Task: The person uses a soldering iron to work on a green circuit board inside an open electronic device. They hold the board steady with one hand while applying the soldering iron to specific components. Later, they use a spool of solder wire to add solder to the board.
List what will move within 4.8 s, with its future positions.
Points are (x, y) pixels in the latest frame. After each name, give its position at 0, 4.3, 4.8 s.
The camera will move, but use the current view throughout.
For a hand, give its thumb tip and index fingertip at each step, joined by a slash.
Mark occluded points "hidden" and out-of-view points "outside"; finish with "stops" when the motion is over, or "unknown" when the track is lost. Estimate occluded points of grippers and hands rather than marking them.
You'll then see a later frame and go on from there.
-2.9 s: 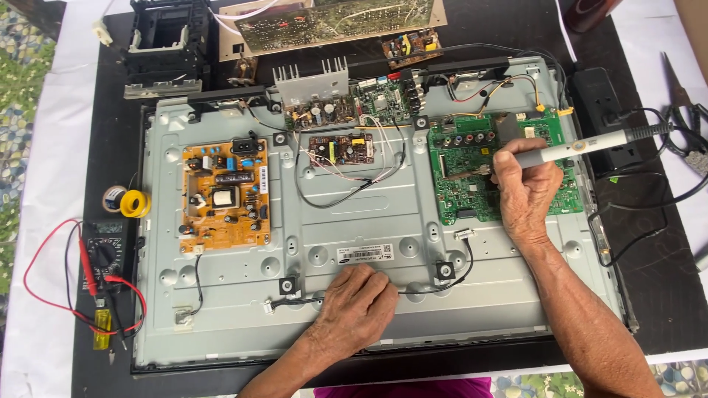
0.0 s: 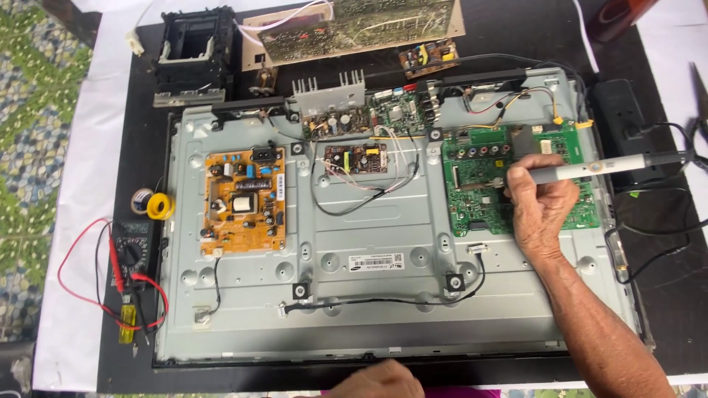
grey and white soldering iron: (581, 170) (535, 186) (533, 179)
right hand: (518, 165)/(515, 172) (522, 188)/(518, 180) (536, 187)/(531, 183)

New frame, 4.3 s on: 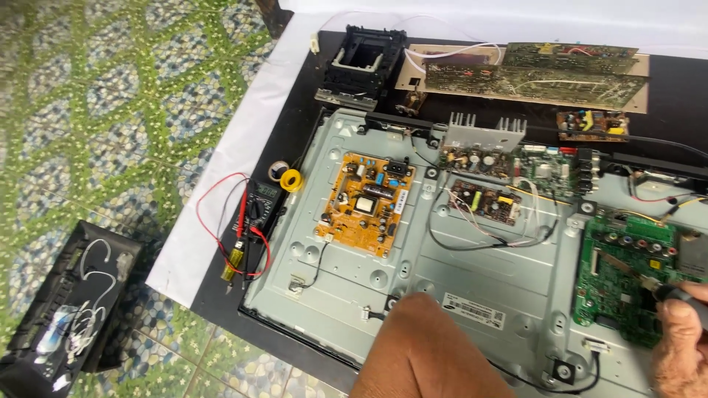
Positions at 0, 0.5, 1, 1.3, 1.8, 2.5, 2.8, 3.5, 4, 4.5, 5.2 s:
grey and white soldering iron: (695, 306) (688, 296) outside outside outside outside outside outside outside (693, 317) outside
yellow solder wire spool: (291, 180) (291, 180) (291, 180) (291, 180) (291, 180) (291, 180) (299, 184) (276, 159) (508, 260) (537, 277) (539, 282)
right hand: (675, 302)/(670, 290) (689, 307)/(682, 300) outside outside outside outside outside outside (653, 276)/(670, 246) (624, 279)/(640, 252) outside/(698, 266)

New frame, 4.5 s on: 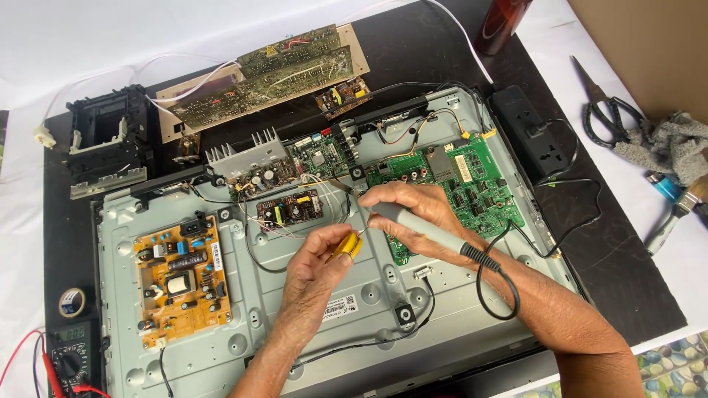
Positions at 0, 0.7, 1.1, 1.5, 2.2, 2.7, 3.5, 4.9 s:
grey and white soldering iron: (418, 226) (438, 164) (416, 171) (416, 173) stops
yellow solder wire spool: (348, 247) (358, 247) stops
left hand: (348, 258)/(350, 230) (370, 257)/(363, 236) (372, 252)/(367, 235) (373, 251)/(366, 234) (375, 253)/(367, 234) stops
right hand: (371, 224)/(366, 199) (406, 187)/(403, 186) (394, 196)/(392, 189) (393, 202)/(392, 194) stops

